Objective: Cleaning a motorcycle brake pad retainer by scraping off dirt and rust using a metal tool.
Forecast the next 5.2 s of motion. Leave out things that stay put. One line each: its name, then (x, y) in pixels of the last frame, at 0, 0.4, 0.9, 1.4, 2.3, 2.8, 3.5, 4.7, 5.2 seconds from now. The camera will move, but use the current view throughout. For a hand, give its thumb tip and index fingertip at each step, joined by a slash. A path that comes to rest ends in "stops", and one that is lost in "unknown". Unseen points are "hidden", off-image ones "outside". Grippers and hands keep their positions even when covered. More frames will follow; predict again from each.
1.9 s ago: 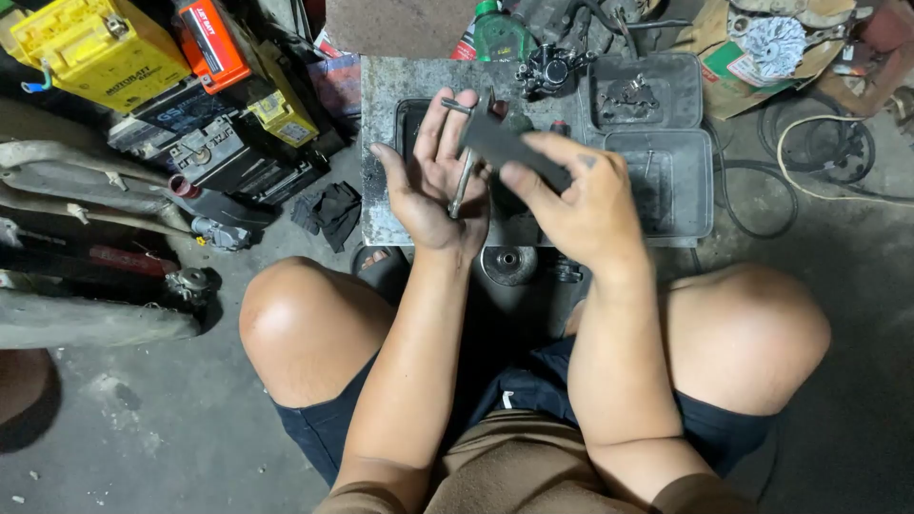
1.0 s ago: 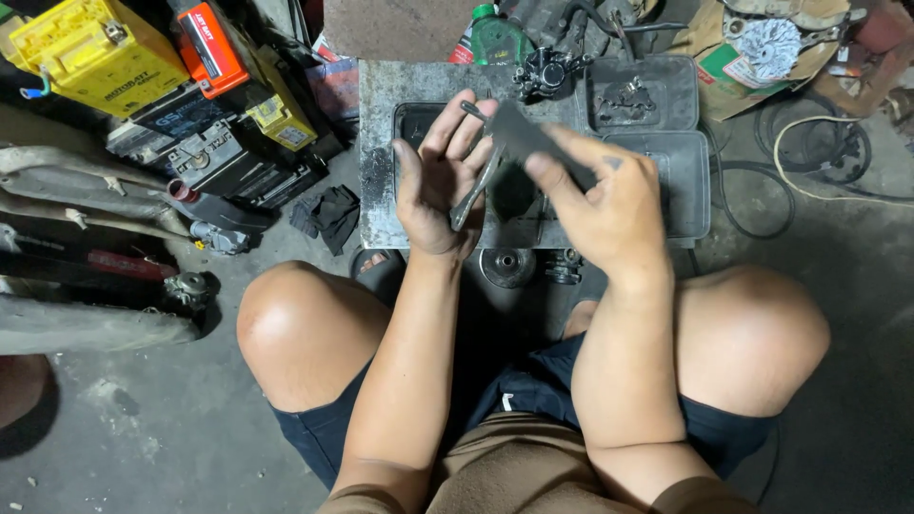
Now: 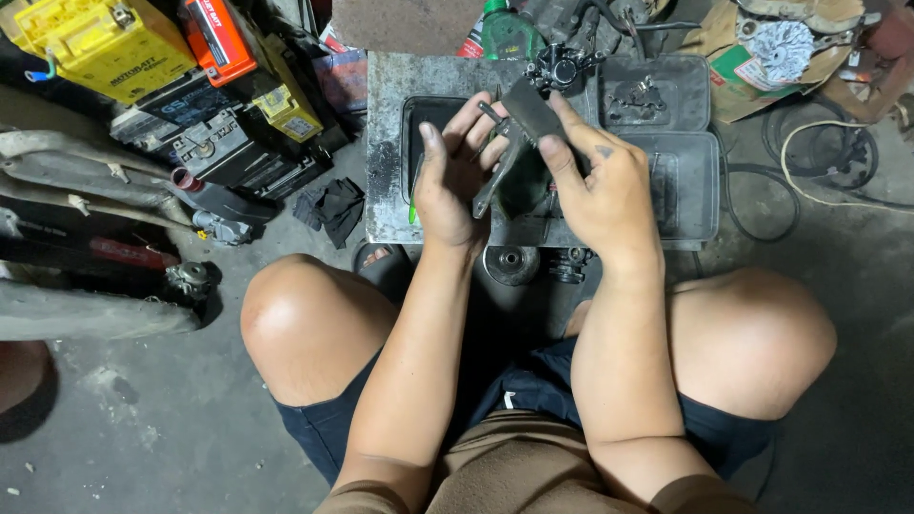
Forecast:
dark-handled wire brush: (548, 131) (537, 144) (504, 171) (491, 167) (497, 177) (487, 196) (504, 159) (574, 118) (552, 131)
curved metal brake bracket with pins: (504, 157) (500, 165) (486, 141) (476, 137) (480, 142) (475, 143) (473, 159) (524, 123) (516, 130)
left hand: (419, 128)/(485, 97) (418, 132)/(481, 103) (400, 133)/(459, 97) (389, 140)/(455, 97) (381, 145)/(454, 94) (392, 145)/(457, 97) (402, 147)/(463, 118) (473, 136)/(485, 96) (464, 143)/(491, 74)
right hand: (547, 141)/(560, 98) (530, 159)/(545, 109) (497, 191)/(501, 142) (481, 186)/(491, 135) (485, 201)/(489, 144) (482, 222)/(477, 177) (492, 179)/(497, 132) (530, 152)/(540, 152) (513, 179)/(526, 161)

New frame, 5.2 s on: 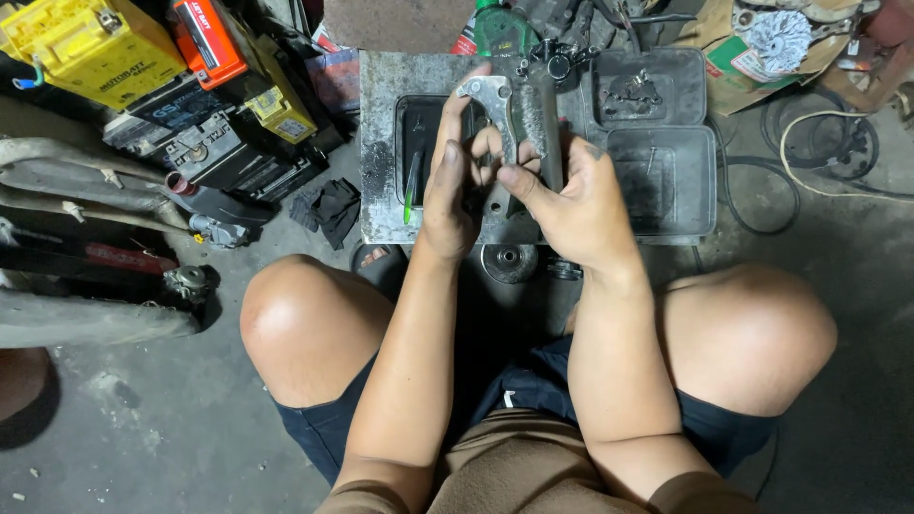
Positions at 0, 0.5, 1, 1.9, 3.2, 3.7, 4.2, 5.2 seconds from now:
dark-handled wire brush: (544, 128) (549, 157) (557, 141) (564, 145) (567, 130) (544, 136) (522, 186) (489, 179)
curved metal brake bracket with pins: (507, 128) (513, 131) (525, 161) (537, 171) (552, 171) (521, 157) (478, 132) (424, 131)
left hand: (454, 143)/(481, 72) (455, 140)/(489, 85) (461, 149)/(505, 93) (484, 159)/(518, 105) (496, 163)/(519, 115) (439, 137)/(497, 85) (394, 150)/(416, 94) (361, 164)/(365, 120)
right hand: (506, 177)/(518, 159) (535, 165)/(544, 133) (548, 150)/(557, 114) (562, 162)/(568, 127) (557, 131)/(574, 117) (533, 137)/(544, 124) (515, 189)/(519, 177) (484, 186)/(488, 173)

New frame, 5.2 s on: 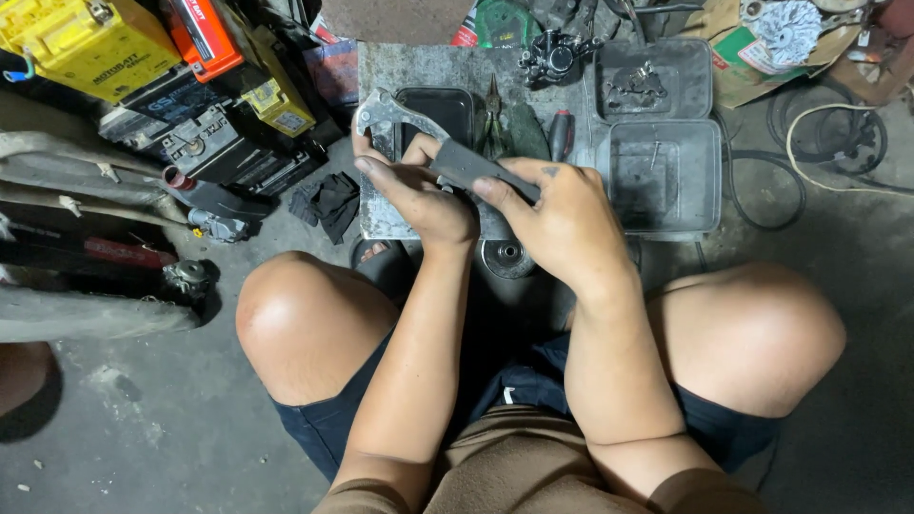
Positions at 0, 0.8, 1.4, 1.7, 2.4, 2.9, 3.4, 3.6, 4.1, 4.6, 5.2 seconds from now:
dark-handled wire brush: (490, 174) (475, 177) (470, 179) (480, 179) (498, 187) (535, 130) (550, 129) (560, 130) (603, 120) (650, 115) (516, 172)
curved metal brake bracket with pins: (423, 124) (418, 127) (413, 127) (417, 126) (430, 130) (459, 133) (488, 132) (496, 131) (555, 160) (560, 139) (471, 142)
left hand: (358, 158)/(363, 112) (361, 164)/(366, 113) (356, 174)/(357, 116) (358, 175)/(361, 120) (360, 170)/(360, 120) (377, 176)/(389, 119) (407, 178)/(429, 89) (405, 167)/(448, 80) (432, 153)/(532, 88) (534, 148)/(516, 90) (441, 114)/(450, 83)
right hand: (484, 182)/(489, 168) (466, 183)/(476, 165) (460, 186)/(473, 164) (469, 186)/(481, 168) (491, 196)/(501, 181) (493, 166)/(508, 140) (503, 181)/(525, 161) (534, 146)/(531, 141) (551, 148)/(558, 129) (583, 115)/(591, 104) (491, 196)/(518, 171)

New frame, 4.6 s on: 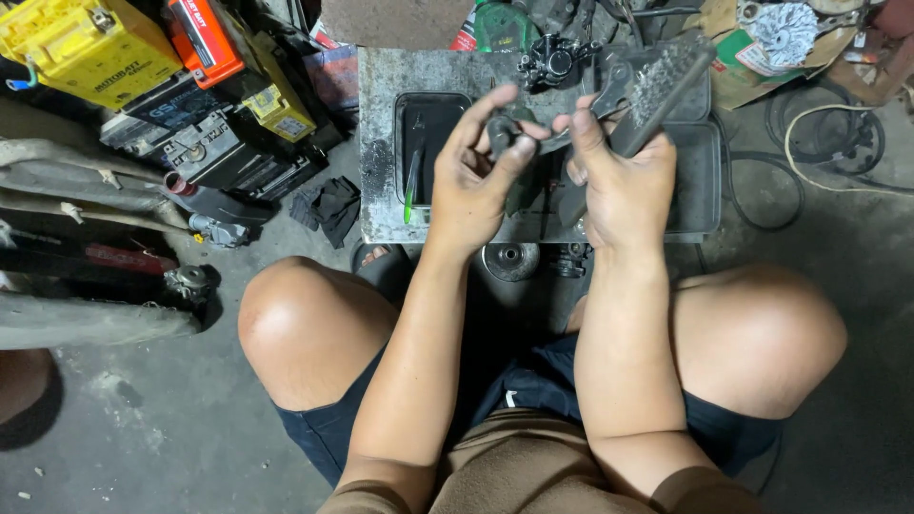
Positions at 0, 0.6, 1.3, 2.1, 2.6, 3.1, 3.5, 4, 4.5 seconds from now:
dark-handled wire brush: (646, 114) (513, 171) (531, 147) (545, 129) (561, 138) (633, 125) (581, 111) (584, 126) (586, 122)
curved metal brake bracket with pins: (557, 138) (469, 143) (483, 179) (503, 174) (517, 165) (538, 137) (519, 146) (528, 136) (532, 134)
left hand: (530, 148)/(513, 90) (438, 114)/(447, 84) (457, 118)/(484, 113) (479, 121)/(509, 125) (505, 131)/(511, 123) (520, 142)/(535, 138) (527, 153)/(536, 147) (519, 146)/(525, 138) (525, 151)/(523, 138)
right hand: (579, 115)/(587, 103) (489, 196)/(515, 170) (514, 149)/(543, 130) (548, 123)/(559, 134) (518, 156)/(533, 155) (575, 134)/(568, 122) (589, 125)/(580, 77) (596, 129)/(578, 150) (586, 129)/(589, 84)

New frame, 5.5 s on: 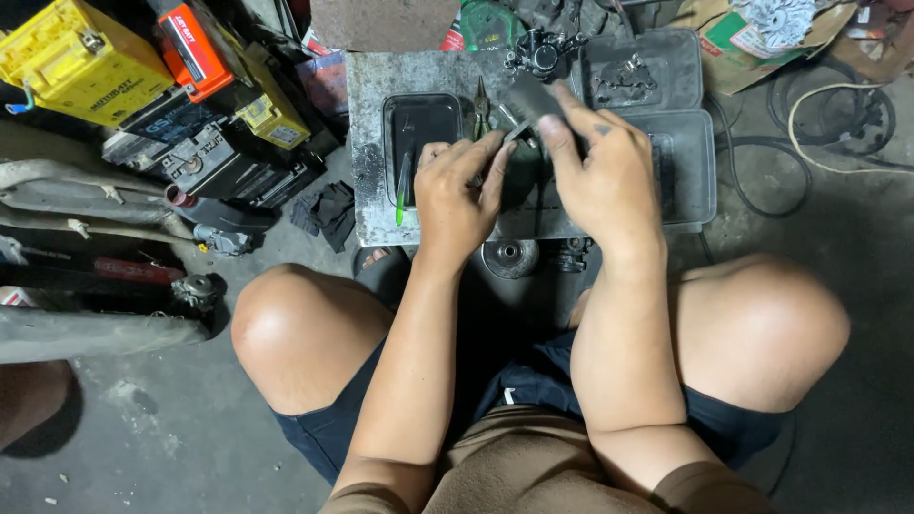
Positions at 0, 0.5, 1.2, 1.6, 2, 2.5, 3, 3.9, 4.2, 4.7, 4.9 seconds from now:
dark-handled wire brush: (550, 123) (552, 115) (563, 110) (559, 120) (568, 141) (569, 141) (569, 122) stops
curved metal brake bracket with pins: (511, 137) (509, 131) (474, 127) (446, 161) (436, 162) (441, 162) (445, 161) (467, 146) (462, 152) (481, 147) (491, 138)
left hand: (509, 150)/(503, 138) (506, 148)/(506, 131) (454, 130)/(471, 118) (420, 133)/(442, 145) (402, 128)/(428, 133) (406, 129)/(432, 134) (412, 128)/(439, 129) (456, 116)/(464, 122) (439, 113)/(455, 150) (441, 110)/(436, 102) (445, 117)/(436, 103)
right hand: (549, 129)/(557, 89) (570, 118)/(555, 96) (553, 136)/(579, 100) (551, 155)/(575, 118) (551, 180)/(585, 130) (560, 179)/(581, 128) (520, 149)/(519, 147) (506, 159)/(499, 174) (507, 166)/(502, 181) (526, 142)/(515, 145) (538, 133)/(525, 125)

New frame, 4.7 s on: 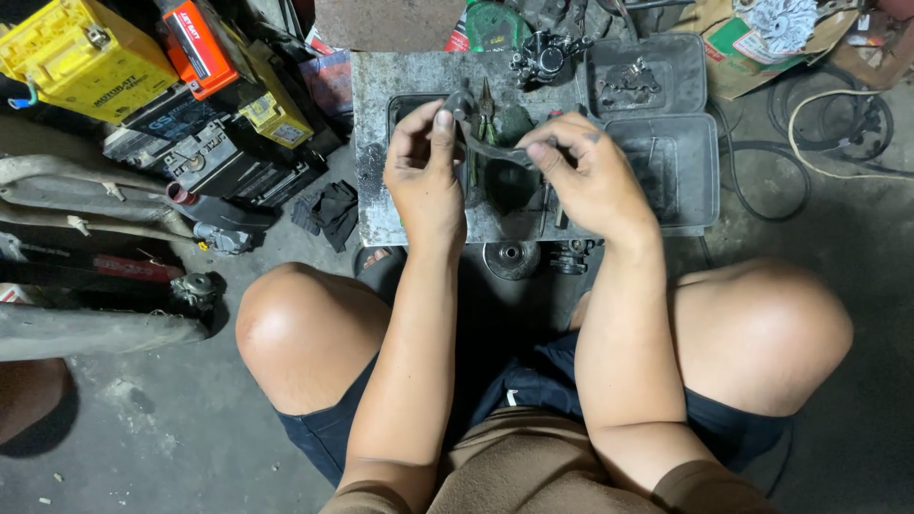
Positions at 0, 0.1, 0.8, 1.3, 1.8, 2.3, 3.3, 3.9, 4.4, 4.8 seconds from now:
curved metal brake bracket with pins: (487, 148) (497, 139) (536, 108) (551, 124) (537, 122) (500, 144) (574, 132) (637, 162) (635, 173) (656, 181)
left hand: (448, 112)/(443, 103) (452, 118)/(443, 104) (472, 169)/(465, 134) (491, 206)/(485, 168) (482, 173)/(486, 145) (445, 122)/(459, 128) (505, 124)/(513, 124) (483, 120)/(490, 121) (428, 125)/(432, 122) (443, 164)/(451, 156)
right hand: (532, 144)/(521, 148) (545, 136)/(531, 127) (571, 123)/(620, 83) (583, 121)/(640, 98) (553, 125)/(601, 67) (547, 135)/(555, 111) (575, 155)/(581, 145) (645, 178)/(652, 165) (645, 180)/(651, 172) (574, 151)/(580, 142)

